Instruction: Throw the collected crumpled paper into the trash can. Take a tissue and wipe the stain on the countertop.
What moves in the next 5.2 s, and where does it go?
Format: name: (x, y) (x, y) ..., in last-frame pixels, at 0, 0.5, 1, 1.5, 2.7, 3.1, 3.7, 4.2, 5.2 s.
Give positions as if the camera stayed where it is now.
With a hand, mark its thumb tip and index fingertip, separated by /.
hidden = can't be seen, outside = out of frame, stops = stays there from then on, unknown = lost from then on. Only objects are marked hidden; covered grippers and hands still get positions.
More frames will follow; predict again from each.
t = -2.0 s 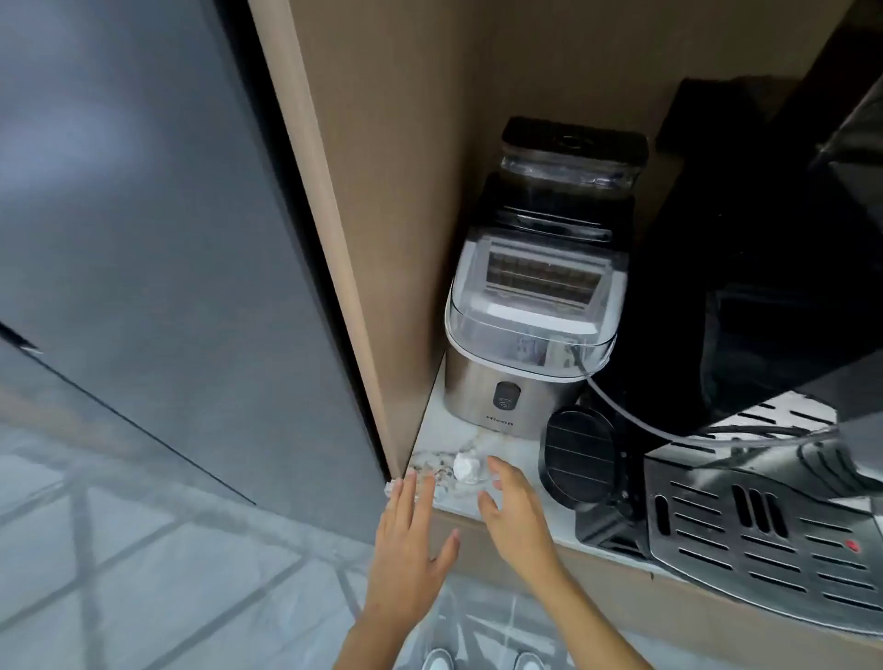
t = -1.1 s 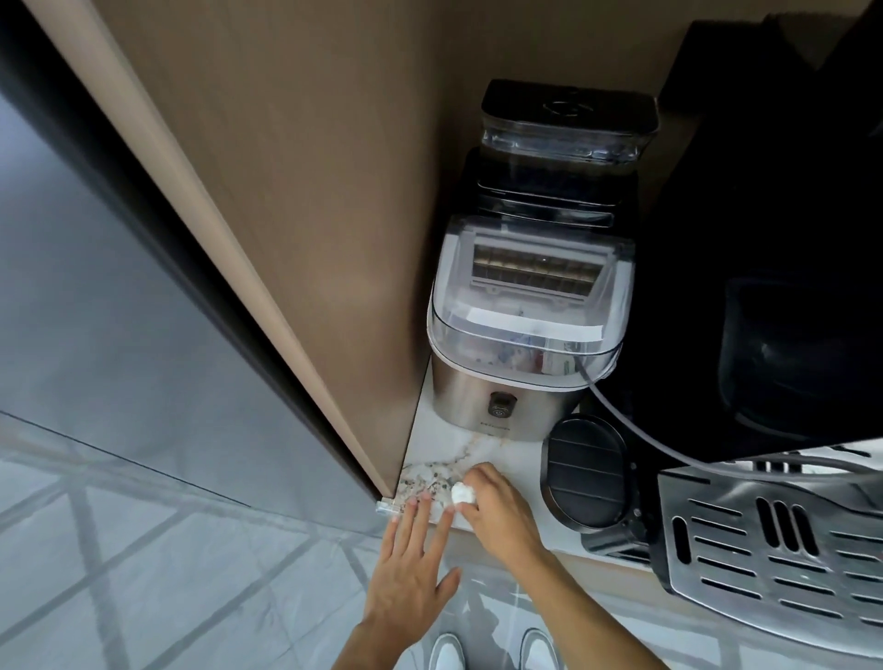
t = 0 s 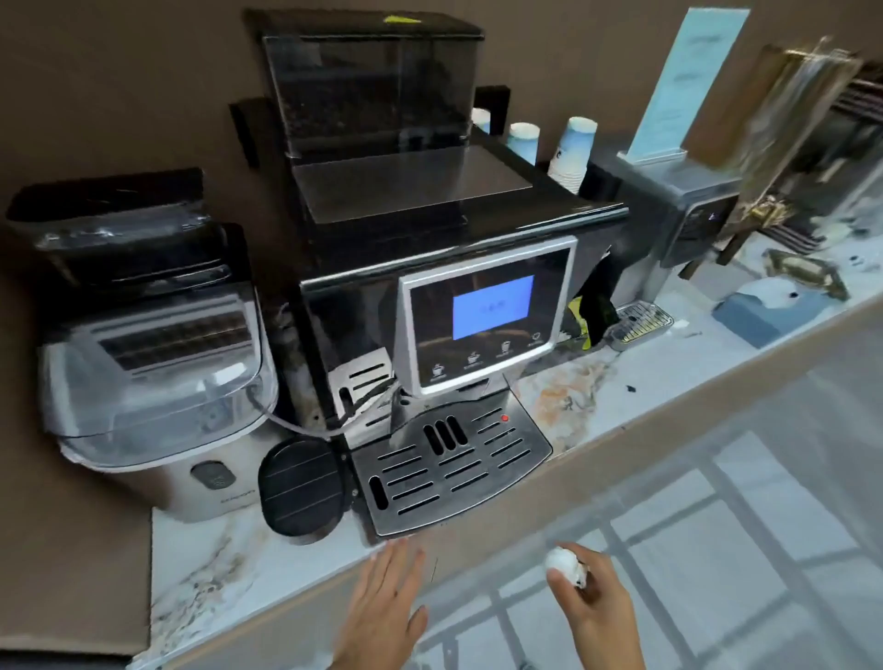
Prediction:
crumpled white paper ball: (564, 565) (691, 497) (777, 439) (828, 352) (717, 220) (697, 226) hidden hidden hidden
white tissue sheet: (774, 290) (774, 290) (774, 290) (774, 290) (774, 290) (774, 290) (774, 290) (771, 292) (783, 272)
left hand: (421, 629)/(414, 569) (537, 569)/(529, 506) (640, 473)/(615, 453) (707, 429)/(692, 407) (703, 294)/(691, 273) (693, 318)/(685, 313) (742, 328)/(723, 308) (761, 300)/(746, 300) (750, 272)/(748, 268)
right hand: (549, 583)/(551, 558) (672, 509)/(677, 490) (756, 445)/(762, 429) (808, 361)/(815, 349) (709, 228)/(706, 218) (693, 233)/(688, 224) (757, 239)/(754, 231) (800, 281)/(793, 285) (792, 252)/(801, 250)

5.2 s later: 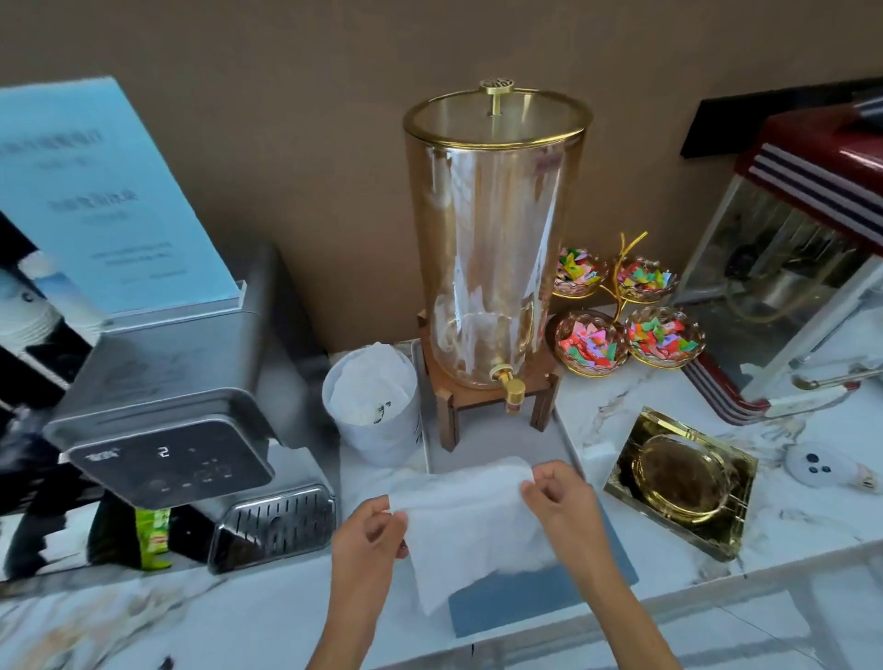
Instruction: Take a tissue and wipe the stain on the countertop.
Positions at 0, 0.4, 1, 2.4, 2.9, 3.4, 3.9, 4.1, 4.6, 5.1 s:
white tissue sheet: (466, 528) (347, 603) outside outside outside outside outside outside outside outside
left hand: (401, 514)/(399, 506) (273, 593)/(282, 590) outside outside outside outside outside outside outside outside
right hand: (523, 481)/(528, 486) (399, 523)/(383, 526) outside outside outside outside outside outside outside outside

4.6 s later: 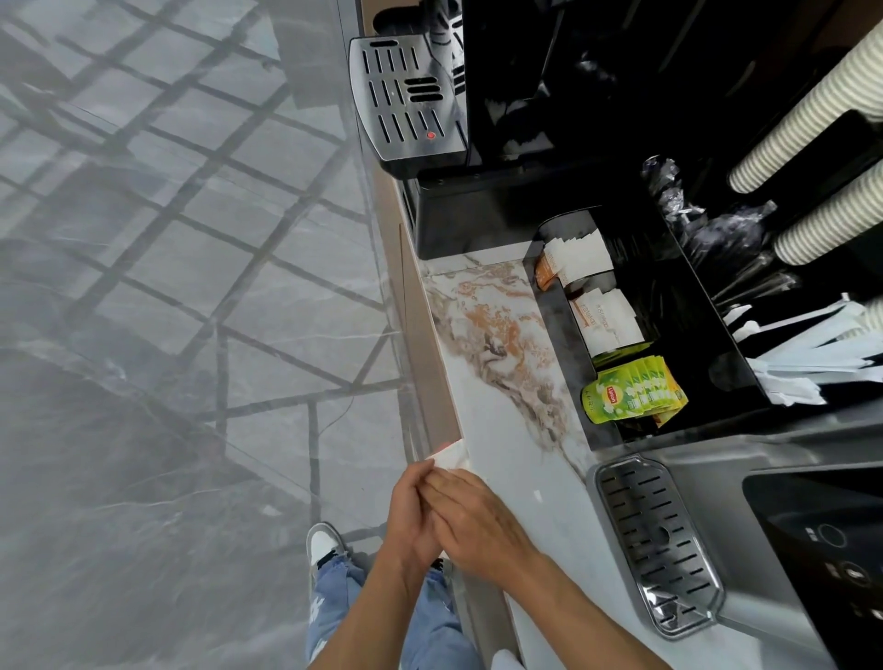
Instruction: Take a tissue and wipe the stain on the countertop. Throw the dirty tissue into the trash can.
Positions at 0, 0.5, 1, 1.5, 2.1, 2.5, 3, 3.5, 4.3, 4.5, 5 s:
white tissue sheet: (448, 457) (444, 470) (431, 481) (508, 474) outside outside outside outside outside outside outside
left hand: (440, 463)/(457, 466) (424, 482)/(430, 493) (417, 479)/(439, 459) (484, 462)/(513, 431) outside outside outside outside outside outside outside
right hand: (439, 508)/(416, 478) (424, 523)/(405, 516) (469, 495)/(450, 466) (482, 518)/(502, 477) outside outside outside outside outside outside outside

